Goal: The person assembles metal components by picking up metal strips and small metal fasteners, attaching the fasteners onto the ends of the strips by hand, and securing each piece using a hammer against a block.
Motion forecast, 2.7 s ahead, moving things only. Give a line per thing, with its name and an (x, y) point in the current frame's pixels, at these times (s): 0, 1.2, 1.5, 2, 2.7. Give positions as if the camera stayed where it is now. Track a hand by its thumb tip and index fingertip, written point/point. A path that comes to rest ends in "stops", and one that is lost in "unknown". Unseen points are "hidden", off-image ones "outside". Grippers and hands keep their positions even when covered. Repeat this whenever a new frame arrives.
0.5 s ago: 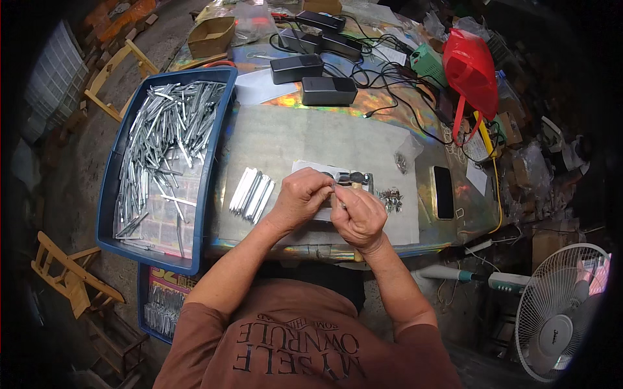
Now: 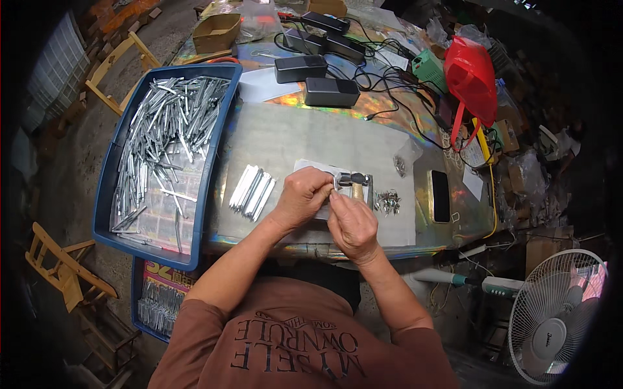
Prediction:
ball-peen hammer with wooden handle: (357, 193) (439, 197) (417, 193) (379, 197) (360, 199)
thin silver metal strip: (335, 190) (337, 200) (336, 201) (337, 199) (326, 237)
left hand: (330, 184)/(331, 180) (332, 186)/(332, 182) (331, 187)/(331, 183) (332, 185)/(332, 182) (317, 232)/(316, 226)
right hand: (334, 207)/(336, 193) (408, 238)/(425, 200) (412, 234)/(424, 201) (381, 228)/(387, 200) (344, 250)/(348, 229)

